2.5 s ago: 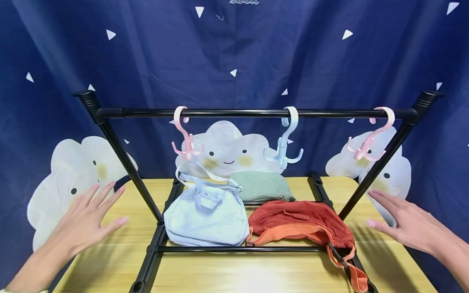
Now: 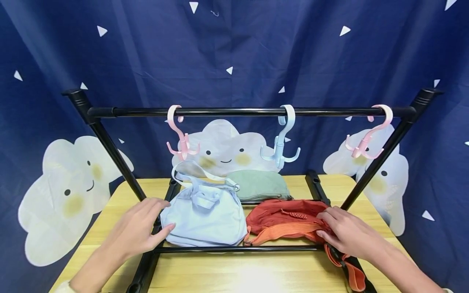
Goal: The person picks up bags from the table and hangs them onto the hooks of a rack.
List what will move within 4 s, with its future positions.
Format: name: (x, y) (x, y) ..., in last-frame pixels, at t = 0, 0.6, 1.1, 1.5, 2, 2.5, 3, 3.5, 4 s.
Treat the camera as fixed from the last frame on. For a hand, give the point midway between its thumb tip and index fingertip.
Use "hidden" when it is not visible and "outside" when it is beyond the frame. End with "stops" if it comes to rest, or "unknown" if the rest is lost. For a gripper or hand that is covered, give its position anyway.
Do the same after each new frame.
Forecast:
left hand: (168, 217) (193, 220) (209, 222) (224, 225) (239, 226) (252, 228) (266, 226) (279, 229) (283, 228)
right hand: (317, 228) (310, 231) (309, 233) (310, 234) (312, 232) (313, 232) (314, 232) (309, 236) (306, 235)

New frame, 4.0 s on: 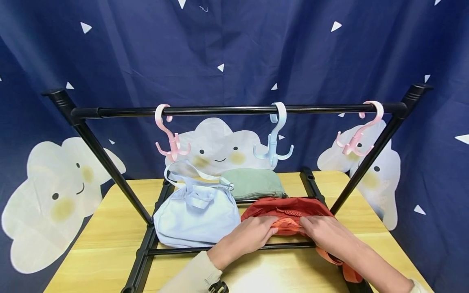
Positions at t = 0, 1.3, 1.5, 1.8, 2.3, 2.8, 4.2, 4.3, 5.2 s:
red waist bag with orange strap: (289, 218) (292, 218) (293, 218) (297, 218) (304, 219) (311, 220) (321, 229) (322, 228) (337, 222)
left hand: (278, 227) (285, 218) (286, 220) (289, 216) (294, 216) (297, 208) (307, 188) (308, 186) (321, 171)
right hand: (301, 232) (306, 221) (310, 218) (317, 212) (323, 208) (331, 201) (351, 180) (353, 179) (374, 171)

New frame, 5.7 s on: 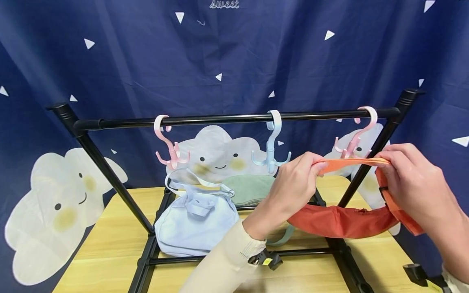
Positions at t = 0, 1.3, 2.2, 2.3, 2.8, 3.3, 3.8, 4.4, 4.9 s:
red waist bag with orange strap: (344, 220) (349, 215) (345, 221) (345, 221) (340, 228) (335, 228) (334, 228) (336, 231) (332, 233)
left hand: (325, 164) (333, 142) (331, 151) (330, 152) (327, 163) (324, 173) (318, 177) (305, 178) (296, 183)
right hand: (380, 161) (388, 147) (380, 156) (379, 157) (366, 165) (365, 170) (365, 171) (370, 173) (370, 170)

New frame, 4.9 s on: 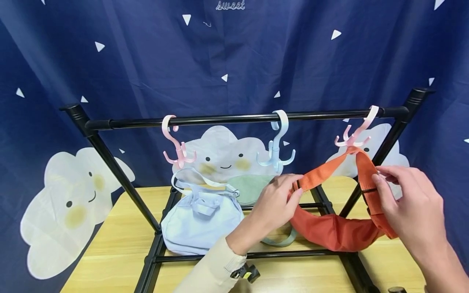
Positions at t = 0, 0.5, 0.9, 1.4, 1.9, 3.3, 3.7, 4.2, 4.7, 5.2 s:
left hand: (302, 183) (292, 197) (279, 200) (262, 201) (253, 201) (218, 192) (207, 192) (189, 194) (178, 191) (186, 185)
right hand: (378, 171) (341, 192) (309, 202) (287, 203) (269, 206) (246, 197) (243, 195) (237, 191) (232, 187) (225, 189)

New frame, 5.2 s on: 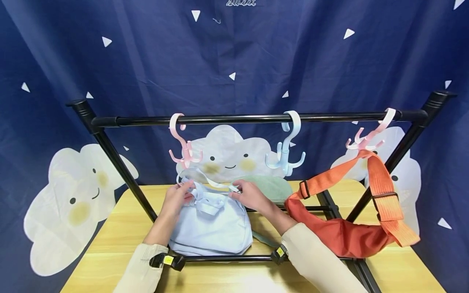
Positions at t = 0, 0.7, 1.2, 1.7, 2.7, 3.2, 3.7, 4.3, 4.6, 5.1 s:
light blue shoulder bag: (210, 224) (210, 224) (210, 225) (212, 227) (213, 224) (208, 217) (203, 209) (203, 208) (203, 215) (196, 222)
left hand: (190, 185) (188, 172) (202, 174) (207, 186) (185, 194) (173, 179) (167, 159) (171, 163) (170, 167) (158, 169)
right hand: (230, 189) (227, 192) (218, 184) (223, 183) (211, 187) (206, 166) (203, 142) (204, 145) (201, 151) (188, 158)

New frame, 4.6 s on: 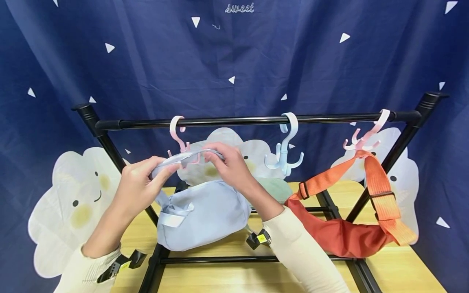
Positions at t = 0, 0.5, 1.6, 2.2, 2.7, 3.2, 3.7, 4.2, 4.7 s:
light blue shoulder bag: (204, 215) (197, 222) stops
left hand: (172, 169) (160, 171) (150, 180) (155, 182) (156, 181) (158, 180) (152, 180) (142, 185) (166, 201)
right hand: (202, 153) (189, 160) (182, 174) (191, 168) (199, 168) (217, 170) (229, 178) (237, 189) (244, 202)

